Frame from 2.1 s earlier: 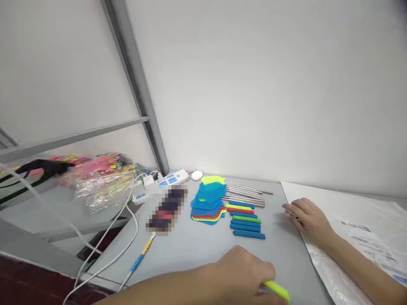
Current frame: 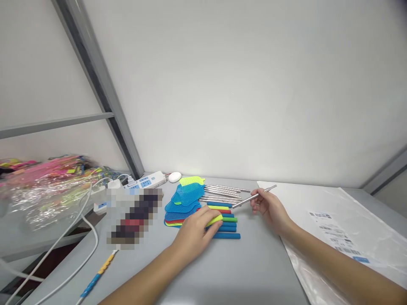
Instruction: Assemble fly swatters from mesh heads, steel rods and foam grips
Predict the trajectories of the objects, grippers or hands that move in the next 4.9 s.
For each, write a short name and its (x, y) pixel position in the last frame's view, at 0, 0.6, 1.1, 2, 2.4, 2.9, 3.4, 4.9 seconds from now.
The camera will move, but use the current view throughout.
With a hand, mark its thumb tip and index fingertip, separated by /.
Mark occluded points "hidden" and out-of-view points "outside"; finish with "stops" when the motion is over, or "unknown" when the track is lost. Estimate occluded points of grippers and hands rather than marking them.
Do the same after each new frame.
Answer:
neon yellow foam grip: (214, 221) (215, 224) (216, 226) (212, 230) (207, 233) (211, 236) (211, 223) hidden
telescopic steel rod: (254, 197) (247, 209) (245, 211) (236, 225) (231, 231) (230, 235) (229, 223) (195, 195)
left hand: (220, 221)/(223, 220) (223, 227)/(225, 224) (222, 227)/(224, 227) (215, 218)/(216, 226) (196, 198)/(212, 216) (213, 208)/(219, 222) (216, 228)/(211, 228) (196, 205)/(194, 193)
right hand: (260, 189)/(252, 195) (256, 200)/(248, 207) (253, 201)/(245, 208) (240, 226)/(240, 227) (235, 233)/(235, 239) (231, 238)/(231, 242) (237, 225)/(235, 227) (269, 217)/(262, 210)

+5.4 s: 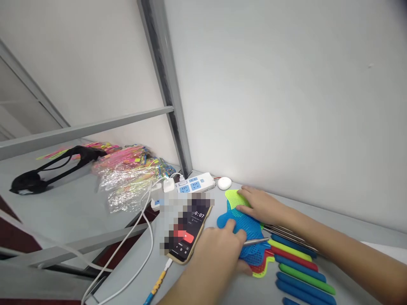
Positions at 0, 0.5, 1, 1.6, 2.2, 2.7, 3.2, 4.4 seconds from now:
telescopic steel rod: (254, 241) (261, 253) (260, 256) outside outside stops
neon yellow mesh swatter head: (237, 199) (235, 212) (247, 222) (250, 226) (244, 224) (244, 227) (261, 232) (396, 304)
left hand: (251, 276)/(239, 245) (246, 276)/(246, 247) (251, 290)/(247, 252) outside (240, 291)/(240, 250) (240, 294)/(234, 246) (240, 289)/(235, 246) (237, 292)/(234, 249)
right hand: (237, 207)/(236, 193) (236, 219)/(234, 205) (254, 212)/(249, 212) (270, 240)/(271, 236) (258, 241)/(256, 227) (260, 255)/(255, 238) (280, 258)/(275, 254) outside

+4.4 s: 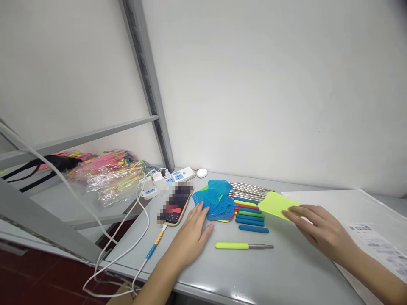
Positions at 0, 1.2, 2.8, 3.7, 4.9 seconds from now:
neon yellow foam grip: (232, 246) (232, 246) (264, 286) (245, 251) (240, 262)
telescopic steel rod: (260, 247) (260, 247) (287, 250) (269, 231) (270, 233)
neon yellow mesh swatter head: (278, 205) (296, 228) (303, 244) (311, 210) (300, 210)
right hand: (300, 223)/(284, 216) (283, 276)/(282, 243) (296, 257)/(285, 244) (316, 215)/(303, 217) (298, 215)/(294, 224)

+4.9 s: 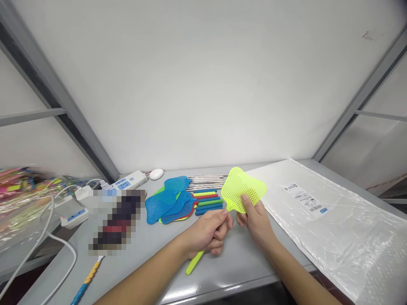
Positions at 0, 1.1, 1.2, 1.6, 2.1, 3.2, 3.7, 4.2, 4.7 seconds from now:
neon yellow foam grip: (195, 262) (200, 246) (200, 247) (199, 247) (203, 238) (221, 228) (238, 223) (235, 226) (232, 228)
telescopic steel rod: (222, 219) (213, 208) (212, 209) (212, 209) (203, 201) (205, 213) (220, 205) (216, 208) (204, 205)
neon yellow mesh swatter head: (243, 190) (228, 177) (228, 179) (228, 178) (203, 170) (173, 186) (192, 177) (186, 184) (164, 173)
white plastic mailer bag: (321, 216) (336, 220) (341, 220) (324, 205) (304, 202) stops
left hand: (226, 209)/(230, 227) (217, 195)/(226, 205) (217, 195)/(226, 205) (218, 195)/(226, 206) (206, 189)/(211, 197) (191, 188)/(207, 198) (175, 175)/(179, 176) (207, 192)/(218, 200) (183, 179)/(195, 187)
right hand: (243, 194)/(242, 204) (267, 204)/(266, 194) (262, 199)/(264, 192) (260, 189)/(261, 183) (218, 204)/(214, 204) (219, 233)/(211, 225) (231, 224)/(225, 216) (230, 226)/(222, 218) (228, 230)/(219, 223)

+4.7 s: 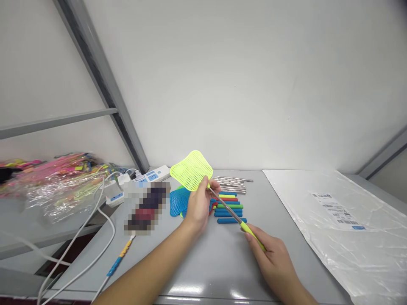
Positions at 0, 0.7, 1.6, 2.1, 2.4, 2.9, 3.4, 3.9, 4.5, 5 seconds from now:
neon yellow foam grip: (252, 236) (280, 291) (286, 295) (287, 296) (288, 299) (285, 289) hidden hidden (309, 251) (277, 228)
telescopic steel rod: (225, 206) (254, 240) (248, 225) (227, 209) (221, 207) (229, 197) (203, 185) (202, 177) (205, 167) (187, 157)
neon yellow mesh swatter head: (191, 170) (227, 185) (211, 158) (181, 142) (169, 138) (186, 124) (130, 111) (112, 107) (63, 44) (17, 15)
left hand: (208, 177)/(218, 187) (252, 216)/(268, 237) (250, 213)/(261, 233) (214, 177)/(219, 190) (201, 169)/(208, 180) (241, 202)/(246, 220) (193, 165)/(199, 178) (215, 180)/(227, 194) (186, 141)/(199, 153) (210, 166)/(220, 178)
right hand: (249, 237)/(240, 227) (251, 231)/(248, 254) (251, 229)/(253, 251) (245, 231)/(251, 255) (243, 237)/(251, 261) (250, 228)/(256, 249) (257, 241)/(270, 263) (265, 229)/(271, 246) (305, 250)/(307, 265) (277, 233)/(280, 247)

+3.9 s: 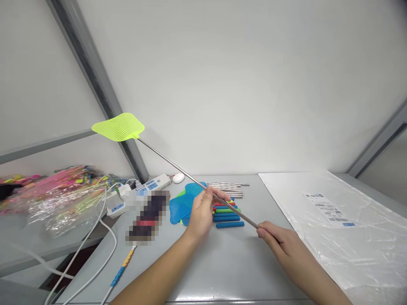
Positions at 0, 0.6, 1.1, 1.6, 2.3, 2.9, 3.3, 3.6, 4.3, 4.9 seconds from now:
neon yellow foam grip: hidden (302, 249) (271, 229) (262, 238) (264, 241) (261, 241) (263, 242) (264, 240) (263, 241) (266, 252)
telescopic steel rod: (200, 185) (202, 175) (186, 167) (182, 167) (192, 165) (191, 186) (191, 187) (194, 185) (203, 195) (198, 215)
neon yellow mesh swatter head: (120, 127) (84, 84) (53, 67) (76, 75) (104, 68) (115, 126) (109, 125) (111, 125) (135, 145) (118, 176)
left hand: (212, 187)/(224, 199) (184, 153)/(197, 163) (206, 174)/(217, 185) (200, 174)/(207, 186) (251, 215)/(245, 232) (191, 177)/(197, 190) (207, 187)/(200, 203) (214, 189)/(209, 204) (183, 176)/(189, 193) (130, 174)/(140, 180)
right hand: (260, 230)/(267, 247) (298, 249)/(301, 263) (272, 233)/(276, 247) (263, 240)/(268, 256) (262, 241)/(268, 260) (259, 242)/(270, 258) (260, 242)/(272, 259) (261, 240)/(272, 258) (259, 241)/(268, 258) (256, 249)/(265, 263)

